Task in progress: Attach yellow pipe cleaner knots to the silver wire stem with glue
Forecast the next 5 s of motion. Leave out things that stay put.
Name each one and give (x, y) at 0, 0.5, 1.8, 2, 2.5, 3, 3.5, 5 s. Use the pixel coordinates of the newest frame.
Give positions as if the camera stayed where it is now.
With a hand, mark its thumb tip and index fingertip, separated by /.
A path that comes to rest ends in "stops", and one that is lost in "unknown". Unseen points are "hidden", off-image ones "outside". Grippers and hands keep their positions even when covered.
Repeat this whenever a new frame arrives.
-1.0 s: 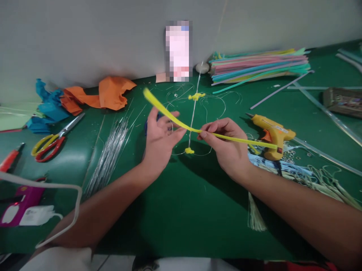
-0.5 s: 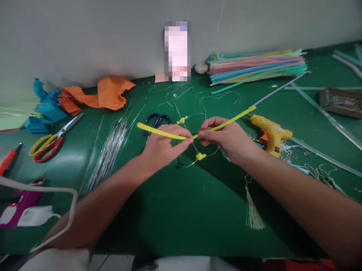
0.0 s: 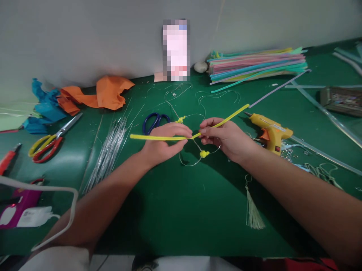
long yellow pipe cleaner: (194, 137) (202, 134) (192, 142) (192, 143) (186, 138) (187, 135) (184, 128) (179, 129)
silver wire frame with yellow knots: (193, 138) (199, 140) (194, 144) (193, 144) (190, 141) (186, 139) (180, 131) (175, 127)
left hand: (187, 140)/(192, 139) (172, 143)/(203, 137) (187, 149)/(195, 150) (188, 151)/(190, 156) (184, 142)/(189, 145) (184, 141)/(190, 145) (179, 137)/(184, 139) (177, 137)/(182, 139)
right hand: (198, 132)/(203, 127) (204, 131)/(204, 126) (201, 135)/(201, 130) (201, 137)/(201, 131) (203, 125)/(201, 126) (215, 118)/(208, 118) (221, 120)/(221, 116) (201, 125)/(198, 132)

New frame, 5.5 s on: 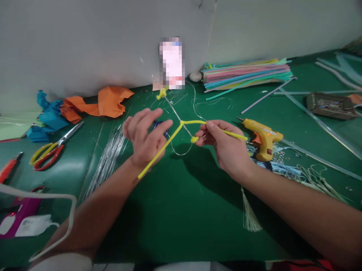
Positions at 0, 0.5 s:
long yellow pipe cleaner: (183, 123) (189, 115)
silver wire frame with yellow knots: (181, 121) (188, 113)
left hand: (165, 131)/(169, 125) (172, 127)/(178, 136)
right hand: (206, 122)/(203, 129) (213, 118)/(210, 124)

